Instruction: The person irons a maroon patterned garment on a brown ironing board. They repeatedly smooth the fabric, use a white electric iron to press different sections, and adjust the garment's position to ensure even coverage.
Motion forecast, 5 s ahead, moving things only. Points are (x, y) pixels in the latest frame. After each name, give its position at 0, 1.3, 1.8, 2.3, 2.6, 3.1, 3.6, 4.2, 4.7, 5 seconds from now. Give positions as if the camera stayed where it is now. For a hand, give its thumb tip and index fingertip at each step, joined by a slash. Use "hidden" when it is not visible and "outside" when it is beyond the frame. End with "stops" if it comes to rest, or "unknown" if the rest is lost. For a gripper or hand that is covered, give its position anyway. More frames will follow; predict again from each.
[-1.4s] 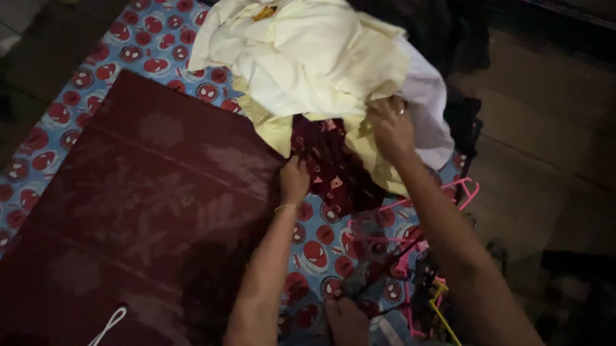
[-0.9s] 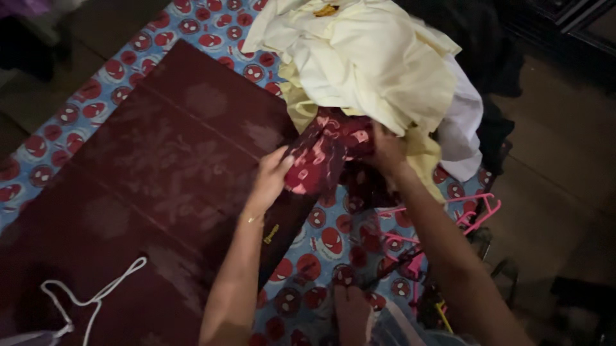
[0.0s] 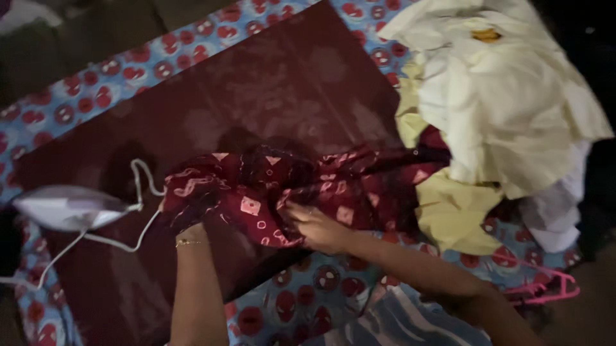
maroon patterned shirt: (298, 192) (269, 149) (250, 185) (252, 188) (232, 186) (222, 193) (212, 195) (254, 221) (257, 245) (213, 231)
left hand: (183, 165)/(192, 160) (188, 201)/(183, 199) (224, 224)/(214, 216) (233, 221)/(233, 220) (191, 195)/(203, 200) (189, 215)/(181, 196) (163, 222)/(164, 212) (172, 232)/(176, 225) (165, 253)/(171, 251) (141, 234)/(145, 232)
right hand: (300, 241)/(297, 230) (335, 104)/(331, 85) (313, 161)/(322, 150) (298, 169)/(317, 154) (314, 127)/(325, 121) (216, 183)/(206, 170) (232, 177)/(221, 172) (262, 137)/(268, 129) (266, 182)/(276, 178) (191, 155)/(190, 140)

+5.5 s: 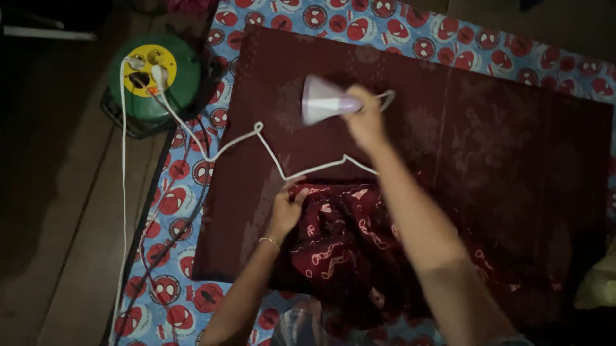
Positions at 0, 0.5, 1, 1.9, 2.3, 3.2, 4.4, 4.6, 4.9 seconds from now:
maroon patterned shirt: (356, 240) (383, 238) (375, 245) (359, 242) (354, 243) (361, 237) (365, 236) (366, 236) (356, 239)
white and purple electric iron: (329, 102) (394, 121) (412, 212) (364, 173) (321, 182) (364, 167) (383, 157) (372, 166) (314, 179)
left hand: (309, 189)/(309, 187) (289, 189)/(285, 189) (292, 179)/(285, 185) (277, 179)/(270, 181) (269, 211)/(268, 216) (260, 212)/(260, 216) stops
right hand: (342, 109)/(347, 92) (405, 127)/(406, 121) (433, 199)/(410, 183) (370, 172)/(353, 158) (323, 183)/(313, 171) (371, 169)/(355, 157) (382, 161)/(371, 151) (367, 174)/(362, 157) (312, 183)/(303, 171)

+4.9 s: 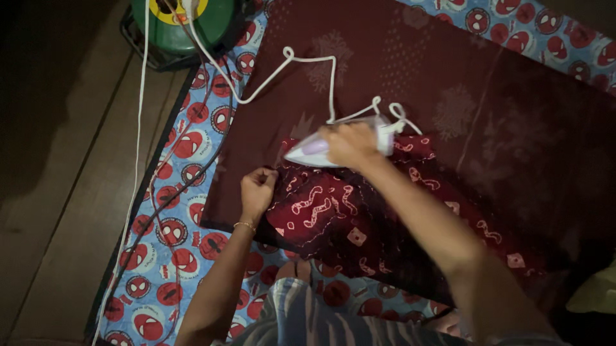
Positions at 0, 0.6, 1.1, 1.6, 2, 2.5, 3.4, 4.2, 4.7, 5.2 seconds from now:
maroon patterned shirt: (371, 211) (372, 211) (381, 209) (369, 210) (370, 214) (380, 209) (367, 215) (388, 206) (383, 212) (380, 214)
white and purple electric iron: (340, 143) (369, 142) (425, 132) (347, 142) (331, 148) (423, 129) (325, 144) (433, 117) (409, 118) (412, 145)
left hand: (274, 173)/(276, 177) (270, 171)/(272, 174) (270, 172)/(273, 175) (273, 171)/(275, 176) (269, 171)/(272, 174) (268, 170)/(272, 176) (268, 172)/(272, 176) (335, 153)/(336, 132) (321, 171)/(332, 164) (285, 170)/(292, 162)
right hand: (335, 148)/(327, 134) (357, 149)/(352, 138) (426, 141)/(413, 125) (345, 139)/(332, 126) (328, 152)/(313, 139) (425, 136)/(412, 124) (326, 143)/(310, 134) (442, 107)/(437, 97) (416, 119)/(402, 102) (421, 152)/(401, 136)

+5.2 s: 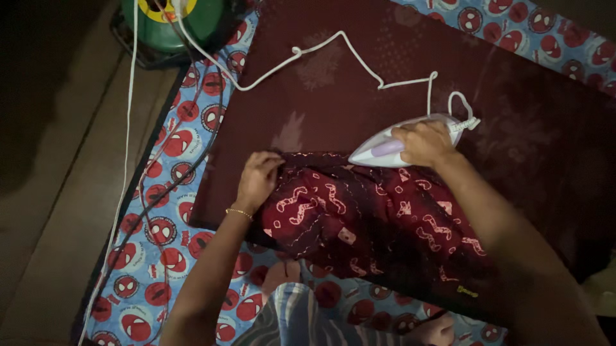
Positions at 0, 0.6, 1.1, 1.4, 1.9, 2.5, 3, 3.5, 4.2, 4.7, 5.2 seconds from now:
maroon patterned shirt: (371, 213) (356, 222) (367, 218) (368, 217) (360, 224) (372, 217) (361, 222) (374, 218) (376, 210) (365, 210) (318, 24)
white and purple electric iron: (404, 143) (310, 152) (393, 148) (388, 150) (307, 153) (410, 146) (316, 151) (371, 152) (466, 84) (445, 103) (445, 103)
left hand: (275, 168)/(282, 160) (258, 164)/(245, 147) (273, 168)/(256, 148) (273, 168)/(258, 147) (258, 164)/(246, 146) (277, 169)/(258, 146) (264, 165)/(253, 145) (289, 160)/(272, 145) (297, 163)/(288, 159) (282, 152)/(288, 144) (144, 51)/(151, 18)
right hand: (412, 150)/(393, 135) (310, 154)/(301, 140) (404, 152)/(384, 135) (394, 154)/(379, 136) (304, 153)/(292, 138) (415, 151)/(399, 131) (312, 152)/(303, 140) (370, 155)/(359, 138) (427, 112)/(441, 96) (385, 159)/(386, 143) (485, 1)/outside

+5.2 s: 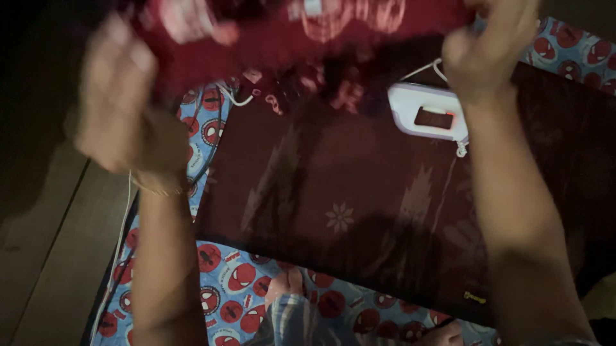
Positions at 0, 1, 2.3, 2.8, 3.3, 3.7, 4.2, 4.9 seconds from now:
maroon patterned shirt: (303, 43) (301, 108) (291, 111) stops
white and purple electric iron: (430, 111) (443, 93) (356, 168) (336, 174) (333, 174) (380, 155) (287, 193) (382, 160)
left hand: (141, 77)/(145, 49) (256, 205)/(254, 192) (241, 190)/(243, 186) stops
right hand: (465, 12)/(472, 2) (446, 105)/(453, 89) (368, 167)/(358, 159) (337, 183)/(334, 168) (339, 178)/(333, 169) (394, 157)/(384, 144) (288, 195)/(283, 188) (397, 165)/(385, 152)

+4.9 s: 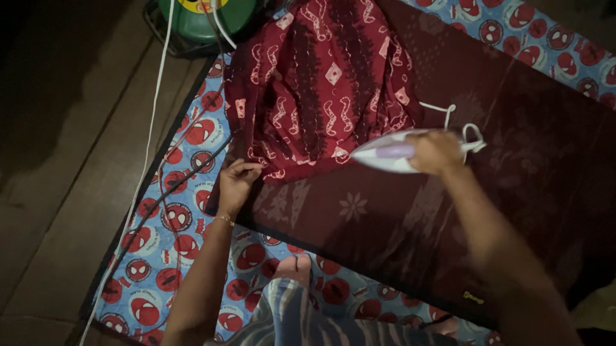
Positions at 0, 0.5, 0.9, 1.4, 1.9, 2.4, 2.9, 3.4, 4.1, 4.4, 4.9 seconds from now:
maroon patterned shirt: (321, 91) (319, 91) (321, 90) (324, 85) (325, 85) (325, 86) (306, 92) (300, 95) (321, 110) (327, 112) (328, 110)
white and purple electric iron: (406, 152) (319, 173) (408, 152) (486, 87) (465, 19) (455, 26) stops
left hand: (259, 170)/(260, 166) (259, 170)/(261, 166) (262, 168)/(264, 164) (296, 183)/(304, 161) (300, 169)/(305, 153) (356, 159)/(362, 141) (295, 152)/(295, 150) (265, 138)/(273, 134) (347, 186)/(343, 188) (345, 171)/(342, 173) (353, 191)/(345, 173)
right hand: (415, 160)/(404, 145) (313, 174)/(305, 167) (414, 157)/(401, 143) (495, 93)/(500, 72) (457, 30)/(467, 24) (427, 112)/(435, 119) (372, 75)/(352, 81) (353, 112)/(364, 80) (441, 161)/(447, 154) (445, 149)/(449, 142) (393, 144)/(399, 119)

